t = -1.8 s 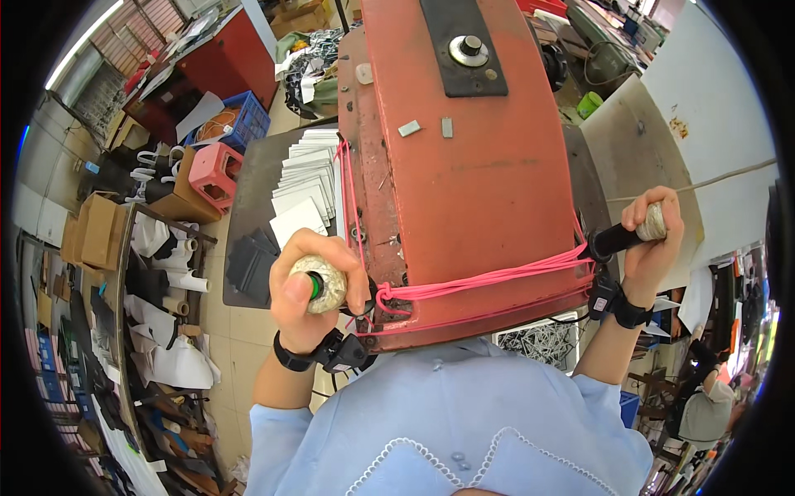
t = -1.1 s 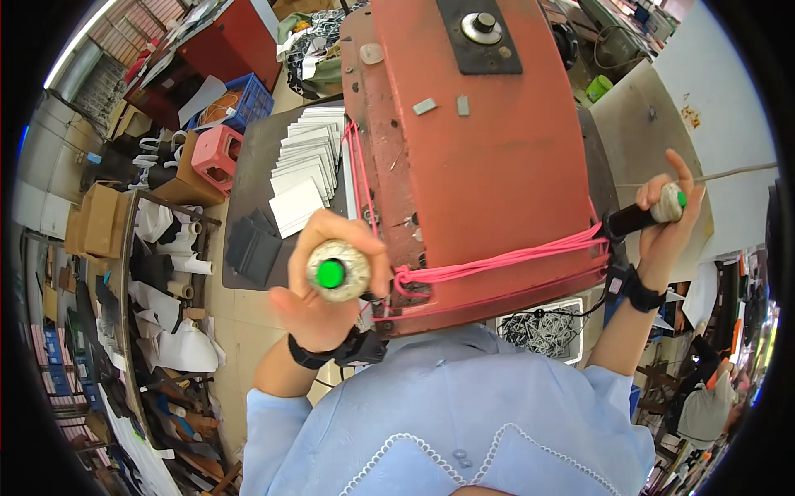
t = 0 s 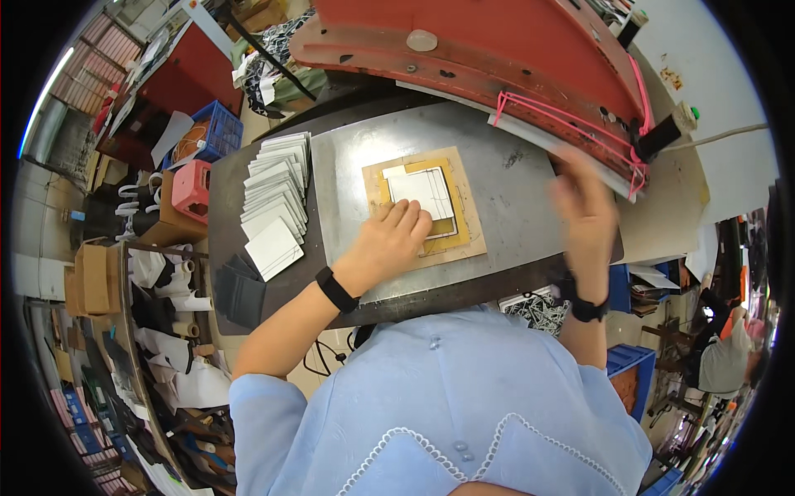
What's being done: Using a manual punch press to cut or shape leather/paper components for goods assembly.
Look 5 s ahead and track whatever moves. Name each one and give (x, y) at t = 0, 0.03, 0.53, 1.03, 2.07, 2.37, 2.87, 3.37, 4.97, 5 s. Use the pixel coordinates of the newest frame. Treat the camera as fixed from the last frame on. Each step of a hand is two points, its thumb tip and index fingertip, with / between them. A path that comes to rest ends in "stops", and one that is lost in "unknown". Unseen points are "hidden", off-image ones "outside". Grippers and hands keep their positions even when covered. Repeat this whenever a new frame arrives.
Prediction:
black and white card holder piece: (421, 196) (420, 193) (423, 178) (241, 289) (239, 297) stops
black and white card holder piece: (273, 249) (273, 249) (273, 249) (273, 249) (352, 231) (435, 249) (428, 206) (425, 208) stops
left hand: (414, 230)/(420, 212) (412, 227)/(419, 209) (397, 180)/(396, 169) (222, 277)/(222, 265) (317, 228)/(318, 220) (411, 247)/(413, 236) (406, 239)/(402, 205) (407, 244)/(403, 206) (417, 239)/(421, 203) (417, 240)/(420, 203)
right hand: (548, 191)/(560, 152) (522, 199)/(531, 158) (467, 179)/(463, 161) (442, 295)/(431, 266) (580, 293)/(577, 281) (471, 253)/(464, 248) (453, 208)/(451, 194) (450, 213)/(453, 192) (447, 244)/(446, 217) (449, 251)/(448, 224)

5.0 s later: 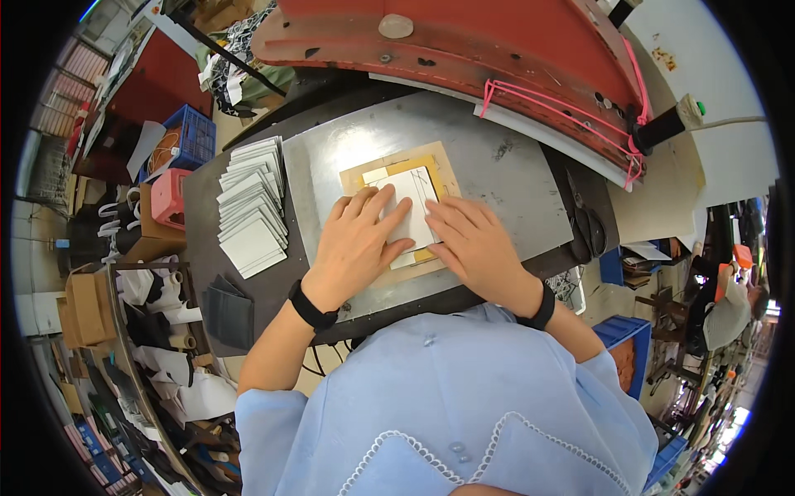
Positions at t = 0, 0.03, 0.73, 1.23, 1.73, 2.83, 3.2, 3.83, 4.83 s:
red press swing arm: (503, 47) (503, 47) (509, 43) (509, 48) (467, 100) (417, 177) (450, 146) (510, 78) (497, 40)
black and white card holder piece: (407, 208) (409, 208) (415, 220) (405, 234) hidden hidden hidden (409, 206) (428, 209)
left hand: (406, 243)/(408, 204) (406, 243)/(407, 204) (404, 235)/(399, 196) (447, 340)/(454, 325) (528, 407)/(531, 290) (240, 431)/(294, 361) (429, 473)/(401, 342) (414, 247)/(410, 219) (410, 227)/(397, 211)
right hand: (439, 247)/(436, 219) (441, 254)/(439, 226) (655, 106)/(666, 98) (644, 166)/(668, 140) (712, 150)/(707, 125) (693, 201)/(652, 168) (710, 141)/(680, 108) (704, 195)/(667, 154) (468, 182)/(448, 196)

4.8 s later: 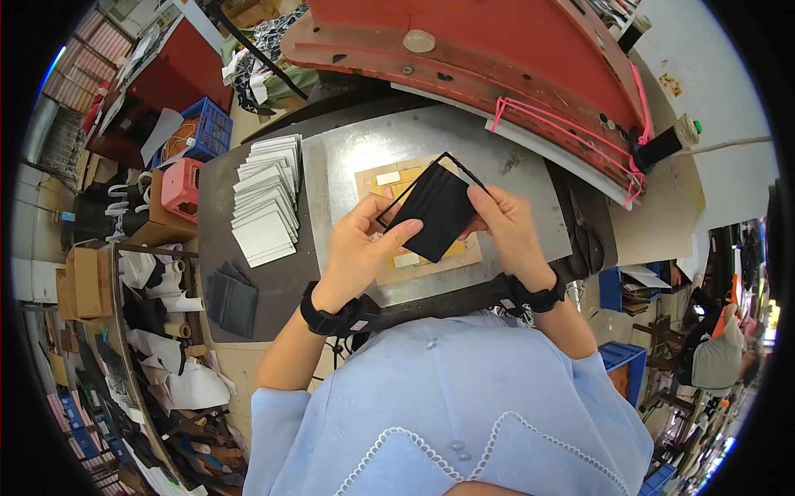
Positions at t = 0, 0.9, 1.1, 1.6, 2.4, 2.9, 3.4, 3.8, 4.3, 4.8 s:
black and white card holder piece: (434, 212) (277, 275) (233, 302) stops
black and white card holder piece: (263, 238) (263, 238) (263, 238) (266, 237) (376, 236) (424, 212) (418, 213) stops
left hand: (416, 227)/(404, 212) (253, 278)/(251, 255) (216, 299)/(205, 289) (261, 246)/(238, 233) (359, 257)/(353, 246) (381, 243)/(376, 220) (399, 247)/(396, 213) (399, 249)/(396, 211) (403, 242)/(411, 209) (411, 246)/(414, 209)
right hand: (472, 189)/(453, 202) (589, 297)/(588, 304) (600, 303)/(601, 297) (482, 280)/(478, 260) (427, 261)/(413, 255) (450, 209)/(448, 199) (442, 211)/(443, 198) (442, 214)/(445, 196) (442, 215)/(441, 200) (437, 227)/(434, 201)

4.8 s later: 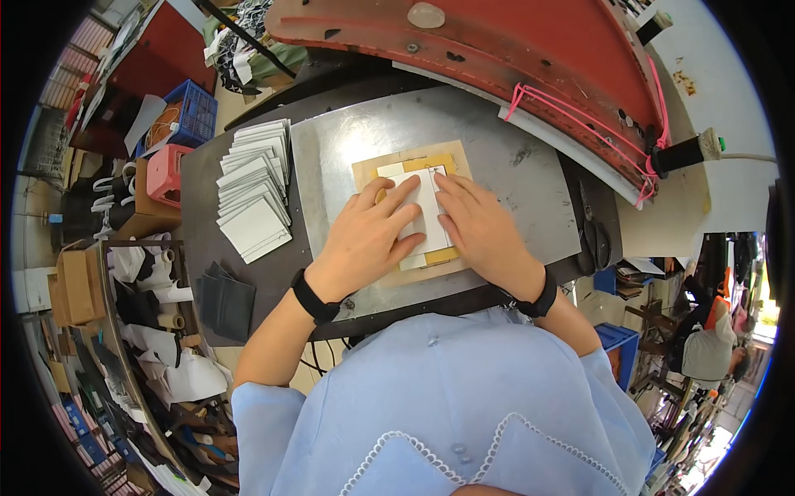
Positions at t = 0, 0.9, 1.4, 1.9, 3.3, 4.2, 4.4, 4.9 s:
red press swing arm: (534, 50) (534, 50) (540, 48) (526, 109) (452, 164) (550, 96) (520, 71) (528, 45)
left hand: (416, 243)/(420, 204) (418, 234)/(421, 193) (391, 300)/(397, 278) (483, 356)/(502, 331) (228, 421)/(272, 333) (508, 363)/(540, 303) (426, 288)/(432, 259) (422, 244)/(420, 219)
right hand: (445, 223)/(442, 196) (597, 178)/(629, 147) (671, 128)/(683, 124) (638, 274)/(662, 221) (680, 232)/(643, 205) (676, 303)/(623, 263) (711, 237)/(673, 200) (658, 180)/(674, 161)

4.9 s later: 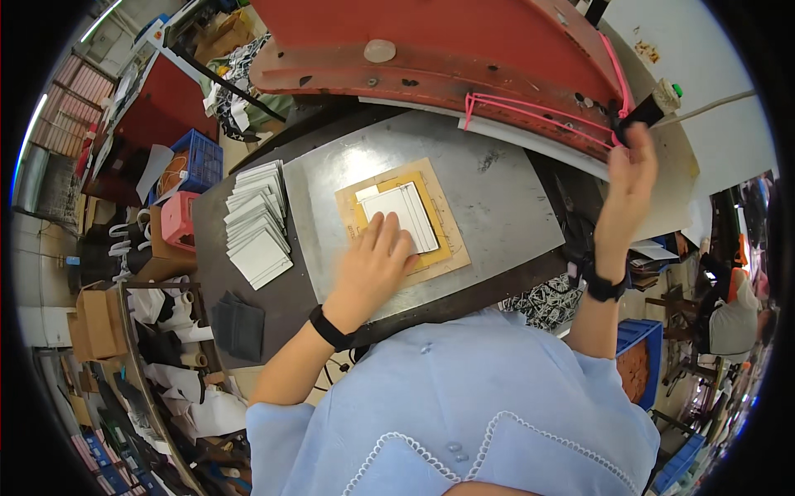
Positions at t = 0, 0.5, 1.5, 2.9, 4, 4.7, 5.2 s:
red press swing arm: (484, 56) (465, 54) stops
black and white card holder piece: (400, 219) (395, 196) (396, 222) (416, 282) (419, 306) (420, 295) (406, 298)
left hand: (408, 256)/(402, 233) (364, 205)/(333, 181) (379, 225)/(357, 179) (378, 285)/(386, 271) (379, 322)/(381, 315) (378, 307)/(380, 301) (366, 319)/(353, 290)
right hand: (620, 150)/(635, 127) (421, 202)/(417, 186) (513, 298)/(503, 283) (458, 268)/(450, 255) (451, 308)/(444, 296) (448, 291)/(441, 279) (429, 296)/(421, 282)

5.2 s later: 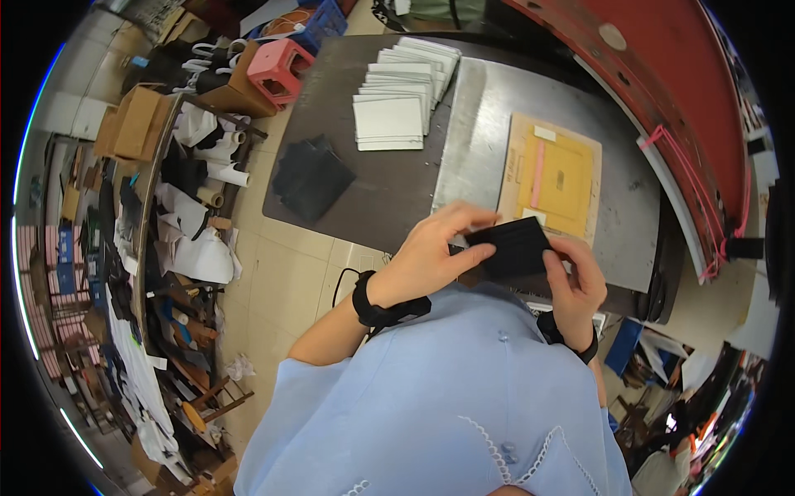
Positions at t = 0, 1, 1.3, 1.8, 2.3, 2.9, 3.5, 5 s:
black and white card holder piece: (509, 248) (302, 184) stops
black and white card holder piece: (389, 124) (393, 122) (390, 113) (555, 203) (556, 184) stops
left hand: (483, 244)/(486, 209) (380, 140)/(379, 99) (371, 121)/(363, 112) (522, 201)/(517, 195) (527, 199)/(539, 171) (524, 204)/(539, 174) (523, 190)/(538, 157) (533, 200)/(557, 177)
right hand: (548, 259)/(554, 242) (525, 224)/(523, 210) (544, 229)/(544, 213) (569, 221)/(560, 221) (571, 200)/(577, 179) (569, 200)/(579, 175) (570, 198)/(580, 175) (572, 199)/(578, 183)

